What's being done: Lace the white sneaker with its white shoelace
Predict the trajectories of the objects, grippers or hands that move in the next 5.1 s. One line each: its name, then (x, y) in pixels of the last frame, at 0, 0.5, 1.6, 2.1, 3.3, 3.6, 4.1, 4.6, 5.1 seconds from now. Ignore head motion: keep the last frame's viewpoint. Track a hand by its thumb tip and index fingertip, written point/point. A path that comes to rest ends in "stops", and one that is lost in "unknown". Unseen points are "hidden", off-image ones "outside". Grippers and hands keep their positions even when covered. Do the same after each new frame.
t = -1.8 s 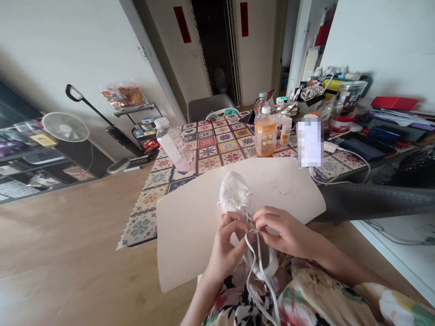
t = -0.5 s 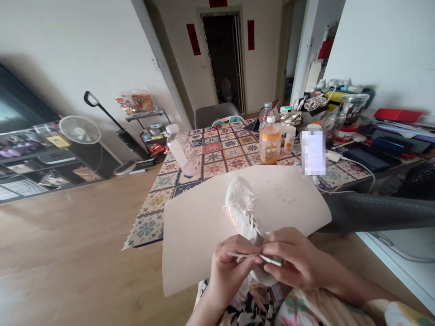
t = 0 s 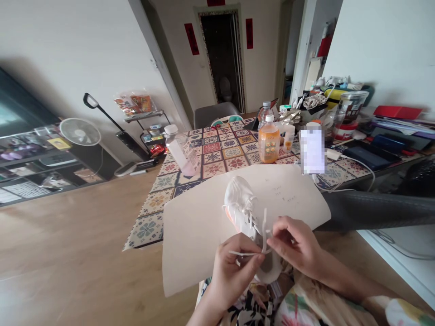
white shoelace: (262, 251) (257, 247) (254, 235) (256, 235) (258, 237) (258, 233) (255, 231) (255, 234) (255, 240)
left hand: (264, 255)/(260, 264) (256, 247)/(252, 255) (242, 239)/(238, 249) (239, 246)/(236, 259) (259, 238)/(254, 240) (258, 237)/(253, 243) (255, 236)/(255, 238) (254, 233)/(254, 236) (245, 225)/(238, 224)
right hand: (271, 243)/(273, 246) (266, 252)/(260, 254) (268, 227)/(278, 235) (278, 244)/(281, 243) (259, 240)/(259, 240) (260, 229)/(262, 230) (258, 232)/(259, 237) (257, 239)/(255, 236) (263, 258)/(270, 261)

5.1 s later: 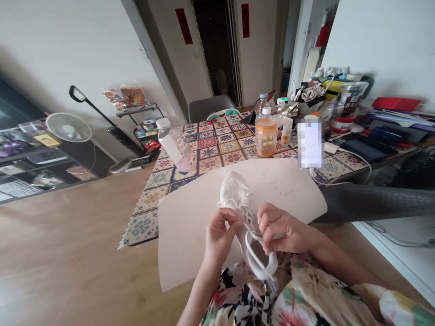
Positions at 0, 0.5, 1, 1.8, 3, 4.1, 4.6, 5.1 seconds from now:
white shoelace: (251, 235) (253, 233) (258, 243) (250, 236) (250, 230) (259, 247) (257, 247) (251, 225)
left hand: (241, 221)/(234, 220) (242, 226)/(235, 220) (251, 240)/(252, 239) (223, 273)/(222, 272) (162, 303)/(176, 300) (261, 257)/(259, 260) (253, 249)/(252, 254) (201, 218)/(198, 224)
right hand: (260, 254)/(267, 256) (258, 238)/(262, 240) (273, 249)/(270, 251) (311, 233)/(307, 239) (318, 207)/(310, 217) (266, 249)/(262, 242) (266, 251)/(260, 256) (294, 213)/(294, 218)

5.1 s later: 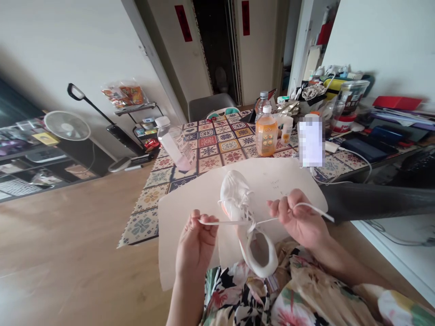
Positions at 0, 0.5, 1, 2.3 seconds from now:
left hand: (201, 217)/(198, 224) (216, 217)/(214, 224) (236, 240)/(232, 248) (254, 232)/(253, 233)
right hand: (294, 212)/(294, 217) (285, 228)/(292, 229) (269, 231)/(277, 237) (256, 235)/(254, 236)

